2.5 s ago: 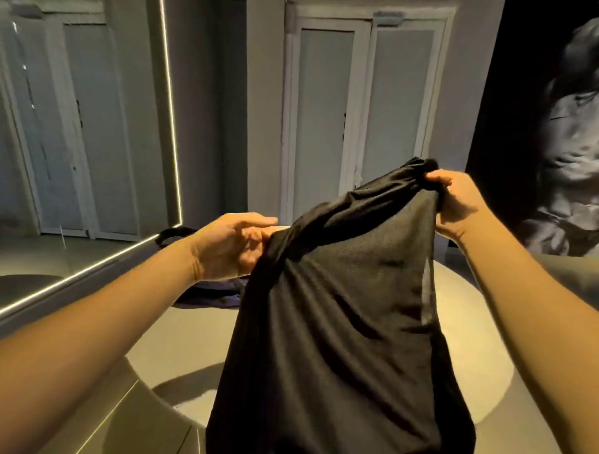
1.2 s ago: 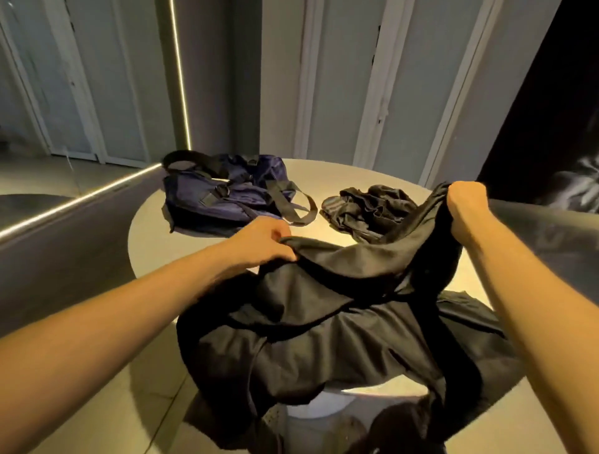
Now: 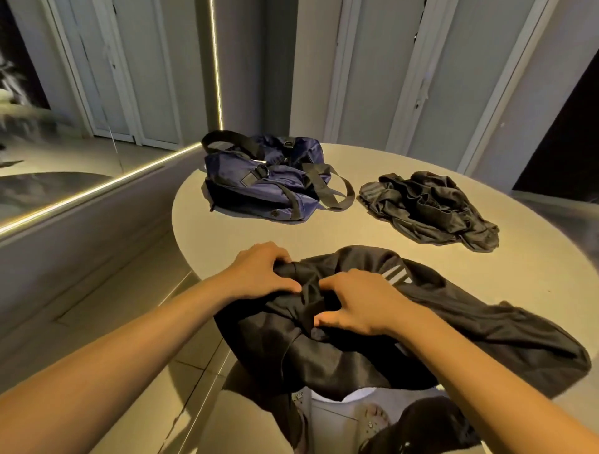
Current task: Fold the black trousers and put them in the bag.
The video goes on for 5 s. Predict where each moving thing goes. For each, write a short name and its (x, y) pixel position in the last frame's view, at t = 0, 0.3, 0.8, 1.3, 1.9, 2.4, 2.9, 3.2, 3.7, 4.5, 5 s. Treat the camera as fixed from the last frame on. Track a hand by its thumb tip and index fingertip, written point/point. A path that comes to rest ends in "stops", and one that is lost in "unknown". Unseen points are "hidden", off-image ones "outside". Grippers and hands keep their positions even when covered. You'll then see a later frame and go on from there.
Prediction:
black T-shirt with white stripes: (384, 337) (378, 330) (371, 329) (372, 321) (388, 271) (375, 269) (370, 292) (376, 281) (395, 283) (362, 293) (349, 268)
left hand: (301, 288)/(290, 276) (270, 314)/(267, 304) (283, 288)/(270, 285) (269, 224)/(275, 228) (195, 76)/(200, 72) (158, 70)/(167, 60) (165, 98)/(175, 93) (170, 87)/(167, 82) (132, 39)/(143, 33) (256, 178)/(254, 178) (268, 171)/(265, 169)
right hand: (307, 319)/(321, 303) (348, 288)/(349, 278) (353, 287)/(352, 280) (370, 249)/(370, 253) outside outside (567, 158)/(561, 176) outside/(591, 130) outside (474, 216)/(477, 225) (442, 200)/(448, 209)

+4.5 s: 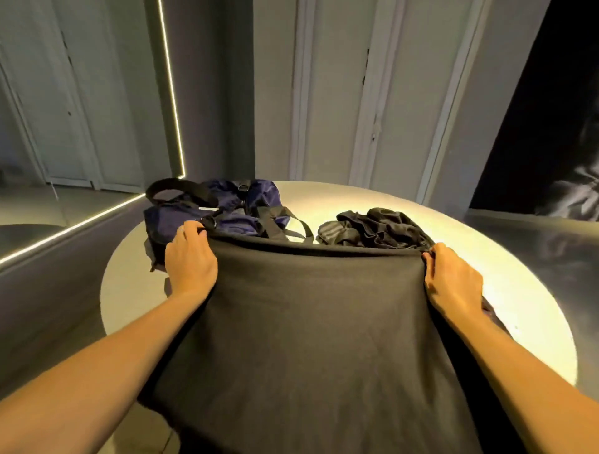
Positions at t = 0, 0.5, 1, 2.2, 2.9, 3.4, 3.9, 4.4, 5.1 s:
black T-shirt with white stripes: (323, 351) (311, 319) (306, 323) (317, 352) (328, 385) (339, 376) (358, 361) (376, 347) (379, 355)
left hand: (198, 233)/(197, 232) (217, 220)/(213, 218) (207, 211)/(206, 212) (167, 251)/(172, 248) (178, 296)/(185, 297) (291, 311)/(276, 284) (391, 273)/(401, 249) (408, 244)/(403, 244) (424, 257)/(426, 259)
right hand: (428, 254)/(432, 263) (398, 236)/(405, 245) (401, 231)/(404, 238) (405, 248)/(400, 246) (411, 277)/(404, 288) (414, 273)/(411, 274) (460, 312)/(444, 300) (442, 281)/(449, 283) (459, 280)/(461, 288)

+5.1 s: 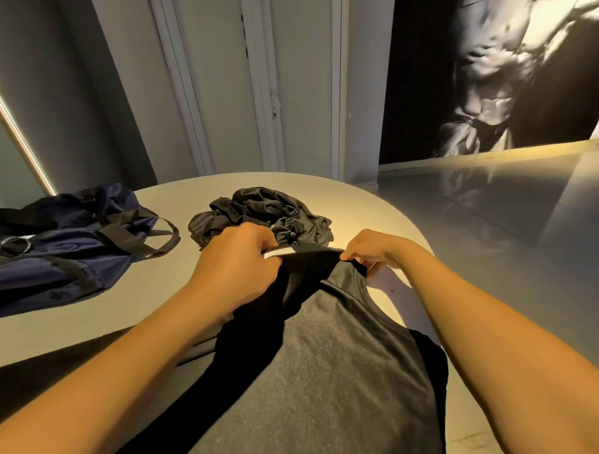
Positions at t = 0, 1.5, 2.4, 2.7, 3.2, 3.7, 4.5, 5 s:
black T-shirt with white stripes: (257, 379) (234, 384) (209, 398) (198, 404) (200, 417) (206, 412) (199, 402) (185, 411)
left hand: (275, 253)/(277, 254) (250, 307)/(239, 284) (225, 310)/(222, 302) (180, 337)/(181, 329) (256, 363)/(256, 336) (264, 317)/(260, 310) (202, 325)/(189, 298) (183, 321)/(171, 297)
right hand: (342, 256)/(347, 263) (354, 257)/(352, 262) (327, 250)/(332, 248) (332, 252)/(336, 247) (336, 254)/(337, 250) (340, 255)/(334, 252) (333, 262)/(323, 262) (325, 263)/(325, 274)

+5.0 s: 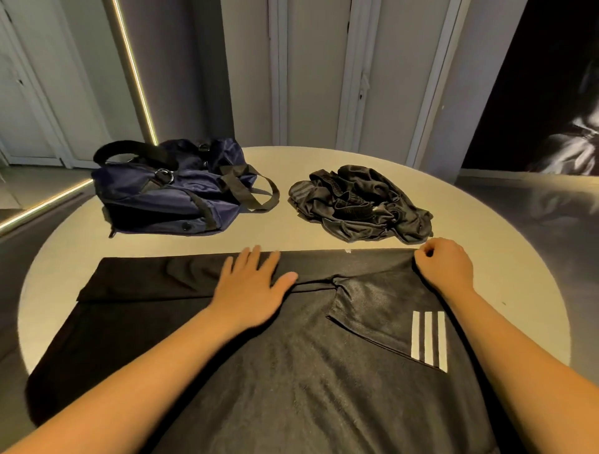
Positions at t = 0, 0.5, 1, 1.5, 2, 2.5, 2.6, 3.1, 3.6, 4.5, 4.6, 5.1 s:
black T-shirt with white stripes: (276, 351) (301, 354) (298, 344) (286, 338) (289, 380) (273, 434) (264, 442) (273, 352) (301, 328) (316, 332) stops
left hand: (293, 273)/(277, 250) (385, 285)/(364, 253) (381, 276)/(357, 244) (437, 336)/(414, 290) (490, 424)/(465, 375) outside outside (435, 309)/(445, 317) (393, 279)/(382, 261) (401, 262)/(400, 253) (404, 263)/(402, 254) (409, 266)/(403, 254)
right hand: (423, 254)/(422, 265) (424, 255)/(420, 260) (503, 274)/(497, 256) (566, 405)/(522, 390) outside outside outside (540, 255)/(523, 255) (521, 331)/(522, 342) (545, 358)/(534, 363) (543, 360)/(535, 363) (541, 355)/(532, 357)

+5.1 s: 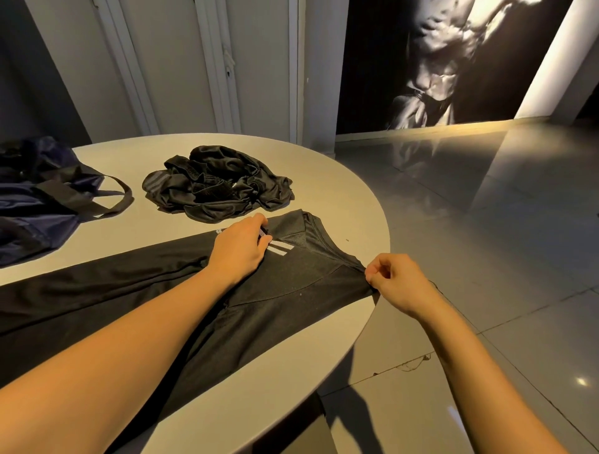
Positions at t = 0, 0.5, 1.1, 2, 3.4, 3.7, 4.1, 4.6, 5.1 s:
black T-shirt with white stripes: (192, 323) (147, 351) (124, 365) (92, 397) (113, 356) (119, 355) (161, 329) (166, 325) (162, 329)
left hand: (270, 232)/(265, 223) (217, 266)/(210, 265) outside outside outside outside (23, 399)/(17, 350) (23, 412)/(19, 351) (14, 403)/(3, 354)
right hand: (372, 273)/(366, 277) (372, 254)/(377, 257) (126, 385)/(129, 392) (133, 387)/(138, 392) (110, 349)/(146, 357) (124, 338)/(154, 350) (226, 266)/(214, 256) (261, 243)/(272, 240) (178, 292)/(196, 259)

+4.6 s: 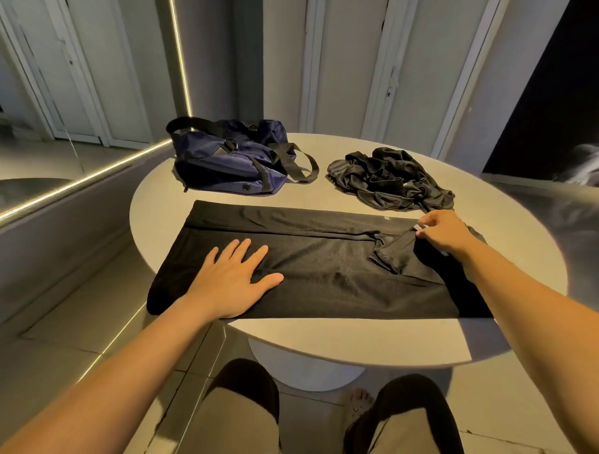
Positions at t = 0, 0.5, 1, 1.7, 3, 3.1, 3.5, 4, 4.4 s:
black T-shirt with white stripes: (342, 267) (347, 266) (331, 266) (315, 278) (345, 271) (354, 271) (380, 270) (389, 272) (384, 282)
left hand: (279, 273)/(266, 243) (273, 267)/(259, 241) (173, 284)/(177, 291) (150, 286)/(147, 302) (193, 205)/(182, 203) (200, 193)/(193, 190) (288, 170)/(283, 156) (355, 201)/(343, 197) (330, 226)/(326, 215)
right hand: (424, 236)/(432, 237) (362, 245)/(374, 229) (334, 244)/(351, 222) (142, 329)/(153, 292) (185, 272)/(207, 289) (203, 264)/(218, 282) (300, 262)/(312, 270) (372, 289)/(401, 302) (385, 305)/(402, 310)

